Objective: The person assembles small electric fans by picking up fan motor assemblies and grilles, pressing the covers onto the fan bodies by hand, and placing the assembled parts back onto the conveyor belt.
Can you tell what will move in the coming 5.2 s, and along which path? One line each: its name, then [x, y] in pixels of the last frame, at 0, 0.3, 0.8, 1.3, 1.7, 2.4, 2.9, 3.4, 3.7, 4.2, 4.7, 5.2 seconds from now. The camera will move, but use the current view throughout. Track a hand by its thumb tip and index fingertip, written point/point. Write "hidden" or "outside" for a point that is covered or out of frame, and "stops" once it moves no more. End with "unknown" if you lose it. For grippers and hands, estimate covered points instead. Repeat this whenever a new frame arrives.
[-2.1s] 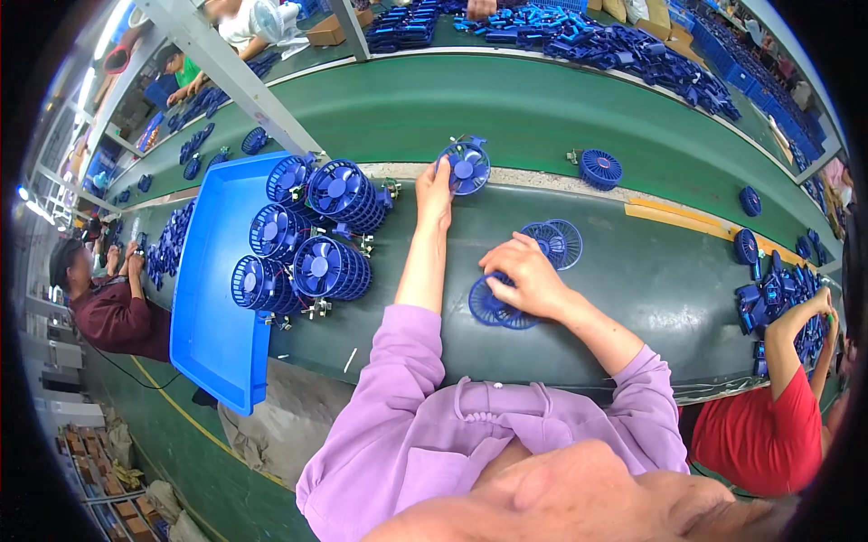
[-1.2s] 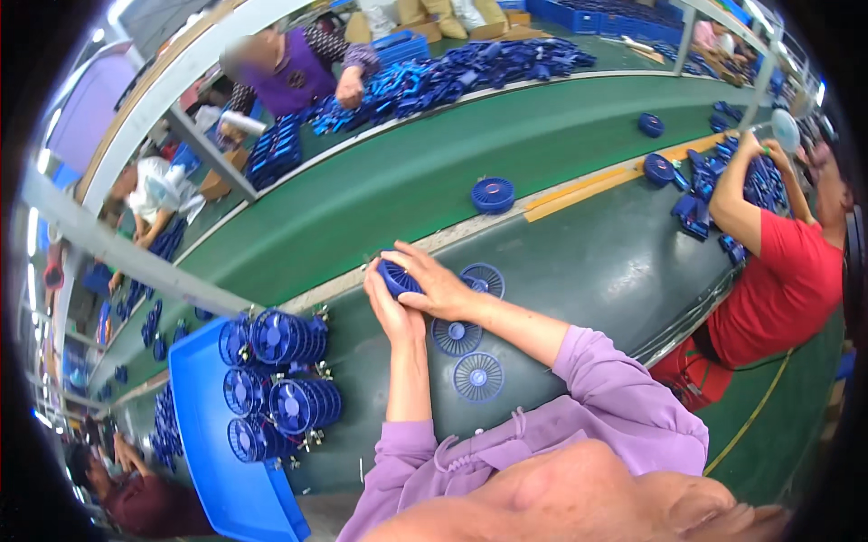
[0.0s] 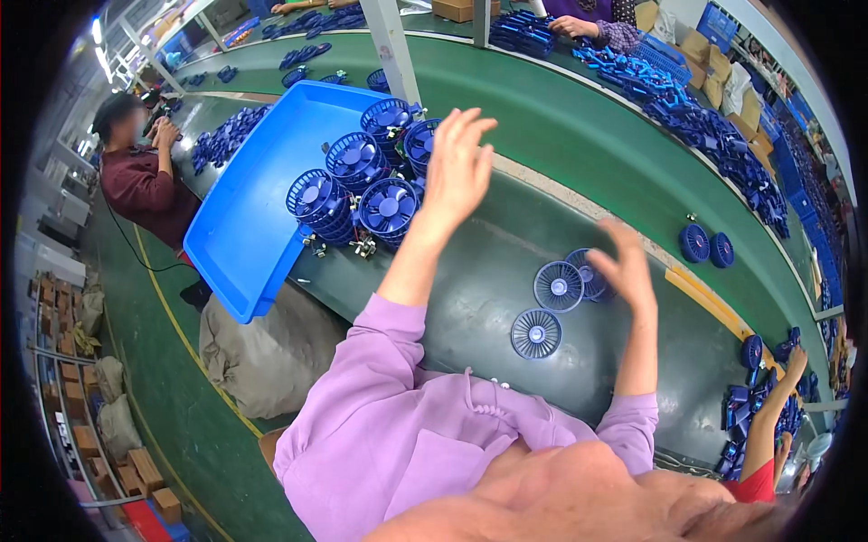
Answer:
blue fan body with motor: [425, 144] [438, 138] [508, 127] [569, 215] [575, 212] [583, 210] [575, 199] [728, 297] stops
round blue fan grille: [559, 286] [555, 285] [612, 221] [579, 215] [581, 213] [587, 210] [577, 198] [729, 296] stops
blue fan body with motor: hidden hidden hidden hidden hidden [449, 91] [449, 91] [449, 91] [449, 91] [465, 108] [523, 136] [546, 147]
left hand: [484, 150]/[489, 122] [437, 128]/[449, 111] [487, 100]/[472, 85] [553, 181]/[585, 190] [557, 184]/[580, 187] [567, 181]/[580, 181] [568, 192]/[568, 184] [547, 151]/[532, 134] [531, 116]/[514, 97] [492, 109]/[486, 93] [505, 116]/[499, 109] [519, 136]/[516, 129]
right hand: [590, 257]/[601, 225] [547, 298]/[545, 254] [613, 224]/[624, 219] [569, 223]/[579, 215] [568, 222]/[590, 187] [572, 226]/[591, 183] [577, 204]/[578, 184] [572, 284]/[582, 240] [564, 291]/[574, 253] [567, 287]/[588, 249] [574, 282]/[589, 259] [586, 274]/[594, 252]

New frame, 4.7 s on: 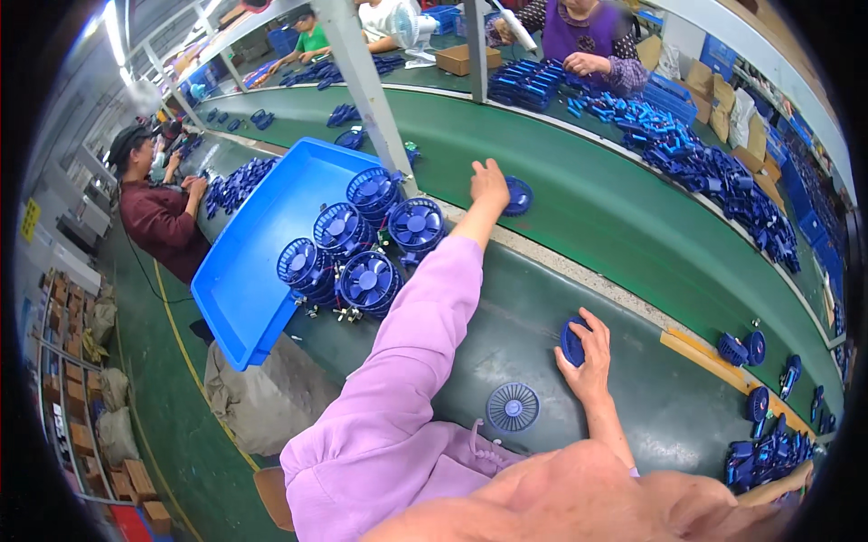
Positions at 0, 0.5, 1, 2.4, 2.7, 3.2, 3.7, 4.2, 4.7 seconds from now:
blue fan body with motor: [513, 196] [534, 208] [554, 250] [533, 268] [547, 261] [652, 278] stops
round blue fan grille: [574, 343] [580, 336] [606, 292] [541, 267] [552, 261] [654, 277] stops
blue fan body with motor: hidden hidden hidden [454, 178] [454, 178] [454, 178] [462, 189] [524, 204] [569, 274]
round blue fan grille: hidden hidden [582, 346] [582, 346] [582, 346] [582, 346] [587, 345] [600, 346] [605, 301]
left hand: [494, 178]/[488, 170] [507, 198]/[505, 190] [542, 229]/[548, 226] [542, 270]/[535, 240] [550, 264]/[542, 237] [520, 205]/[498, 176] [485, 178]/[477, 169] [514, 185]/[502, 179] [568, 249]/[574, 247]
right hand: [557, 351]/[572, 327] [570, 341]/[577, 320] [610, 283]/[613, 268] [557, 283]/[557, 249] [556, 272]/[566, 244] [577, 340]/[601, 295] [566, 360]/[583, 326] [592, 345]/[603, 323] [614, 293]/[622, 273]

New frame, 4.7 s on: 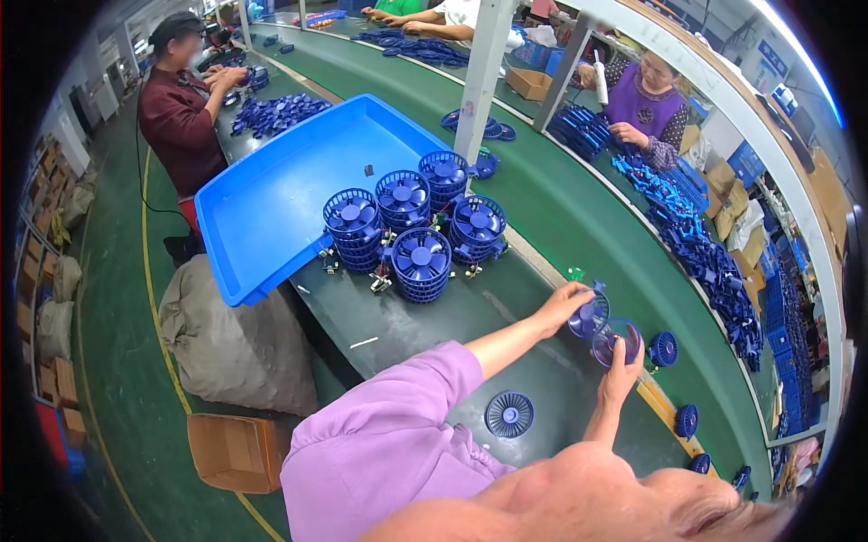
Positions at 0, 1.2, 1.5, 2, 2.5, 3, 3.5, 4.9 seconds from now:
blue fan body with motor: [587, 313] [599, 303] [599, 289] [631, 307] [660, 339] stops
round blue fan grille: [616, 344] [600, 302] [603, 289] [634, 307] [662, 338] stops
blue fan body with motor: [483, 164] [483, 164] [483, 164] [483, 164] [524, 200] [559, 234] [590, 294] [584, 303]
round blue fan grille: [509, 415] [509, 415] [509, 415] [509, 415] [505, 416] [567, 381] [605, 337] [589, 304]
left hand: [587, 292]/[591, 292] [587, 314]/[589, 288] [575, 289]/[579, 282] [588, 281]/[586, 252] [537, 190]/[532, 173] [548, 216]/[544, 211] [582, 277]/[589, 277] [592, 303]/[588, 283]
right hand: [617, 341]/[625, 327] [600, 313]/[574, 293] [575, 308]/[590, 286] [614, 308]/[644, 306] [491, 443]/[492, 401] [591, 373]/[567, 365] [605, 334]/[612, 321] [598, 317]/[572, 298]

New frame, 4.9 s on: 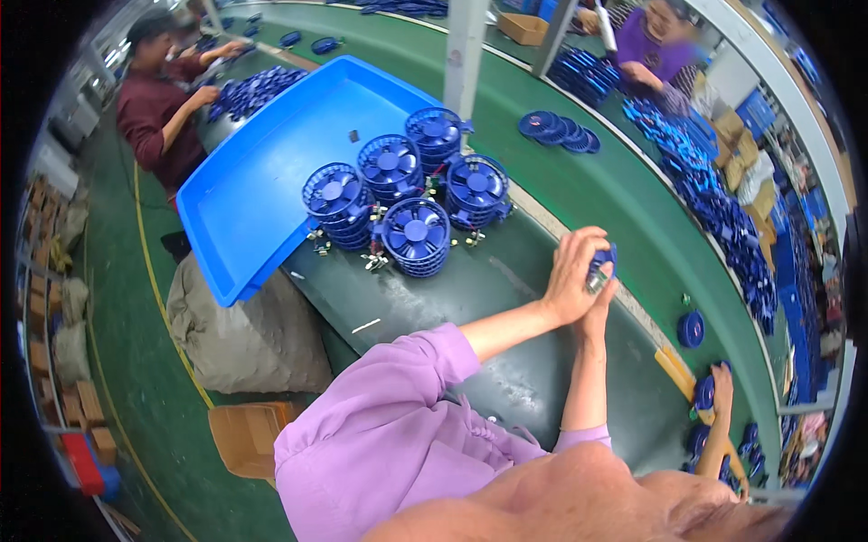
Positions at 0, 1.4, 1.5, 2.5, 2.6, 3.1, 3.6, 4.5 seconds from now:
blue fan body with motor: [599, 263] [677, 287] stops
round blue fan grille: [604, 263] [678, 287] stops
blue fan body with motor: [476, 182] [476, 182] [476, 182] [505, 178] [570, 197] [578, 244] [600, 249] [705, 364]
round blue fan grille: [538, 125] [568, 146] [564, 147] [498, 175] [567, 196] [580, 245] [604, 247] [706, 364]
left hand: [609, 268]/[605, 247] [588, 284]/[592, 265] [589, 284]/[593, 264] [593, 275]/[596, 260] [572, 226]/[581, 225] [575, 215]/[589, 219] [597, 252]/[597, 226] [574, 258]/[577, 235]
right hand: [615, 279]/[586, 258] [551, 162]/[563, 135] [553, 162]/[564, 138] [500, 201]/[513, 154] [568, 214]/[587, 178] [572, 258]/[593, 223] [609, 253]/[581, 236] [633, 220]/[665, 210]

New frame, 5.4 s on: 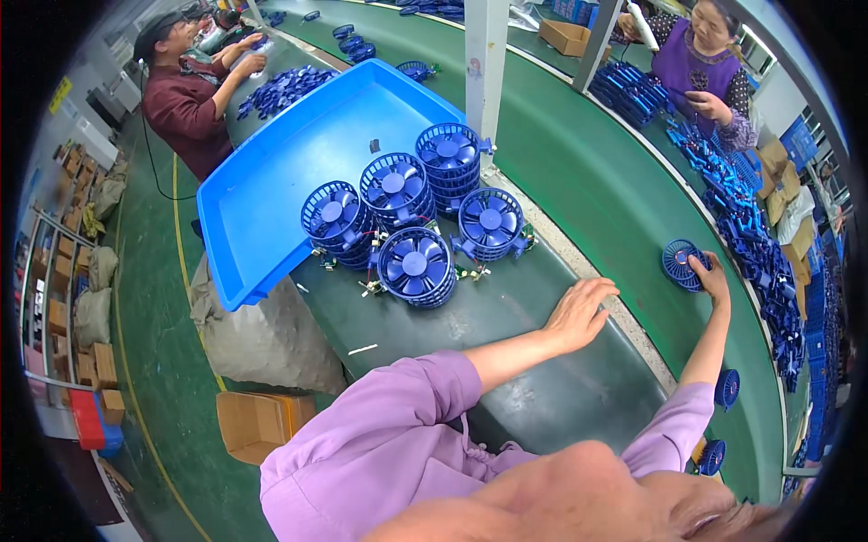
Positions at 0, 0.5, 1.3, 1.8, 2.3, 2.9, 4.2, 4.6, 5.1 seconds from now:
bunch of blue fan grilles: [685, 264] [684, 289] [589, 387] [561, 408] stops
blue fan body with motor: [490, 218] [490, 218] [490, 218] [509, 221] [577, 223] [592, 343] [610, 352] [612, 344] [615, 343]
round blue fan grille: hidden hidden [581, 385] [552, 403] [561, 414] [598, 348] [617, 350] [620, 342] [618, 341]
left hand: [602, 311]/[611, 290] [605, 313]/[614, 296] [581, 241]/[597, 221] [520, 197]/[525, 194] [552, 183]/[551, 159] [598, 289]/[618, 304] [609, 322]/[622, 309] [612, 324]/[621, 304] [618, 353]/[624, 321]
right hand: [687, 258]/[697, 256] [692, 279]/[695, 277] [604, 369]/[623, 333] [530, 405]/[550, 362] [543, 405]/[576, 359] [576, 348]/[620, 313] [600, 370]/[640, 323] [615, 362]/[640, 320] [637, 339]/[624, 311]

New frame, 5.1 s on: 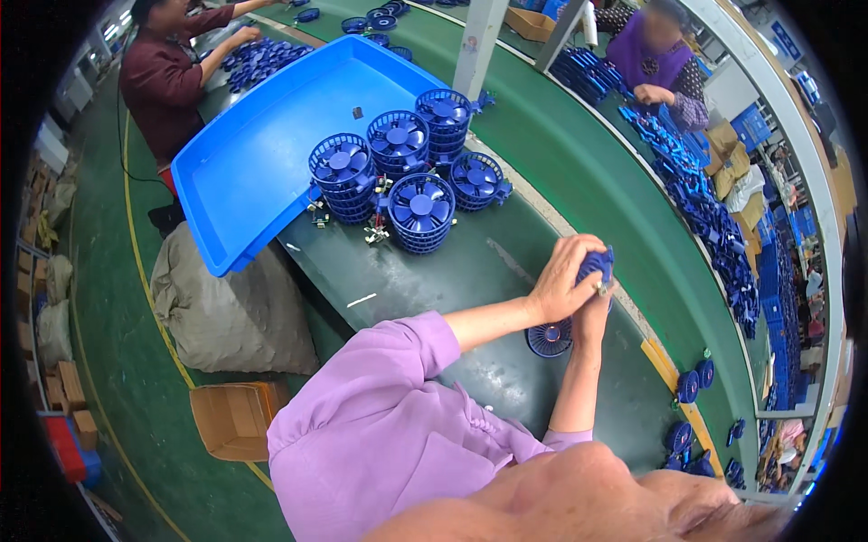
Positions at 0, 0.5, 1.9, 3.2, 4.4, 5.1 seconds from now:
blue fan body with motor: [594, 267] [589, 280] [682, 294] stops
round blue fan grille: [595, 267] [590, 282] [683, 293] stops
blue fan body with motor: hidden [497, 108] [506, 126] [542, 171] [591, 252] [597, 252]
round blue fan grille: hidden hidden [541, 329] [569, 311] [597, 258] [594, 254]
left hand: [596, 276]/[597, 250] [591, 278]/[595, 257] [529, 149]/[533, 128] [542, 164]/[542, 153] [585, 234]/[594, 233] [595, 259]/[589, 232]
right hand: [608, 271]/[591, 251] [598, 275]/[578, 258] [524, 355]/[542, 304] [548, 333]/[576, 287] [581, 272]/[608, 241] [603, 261]/[591, 241]

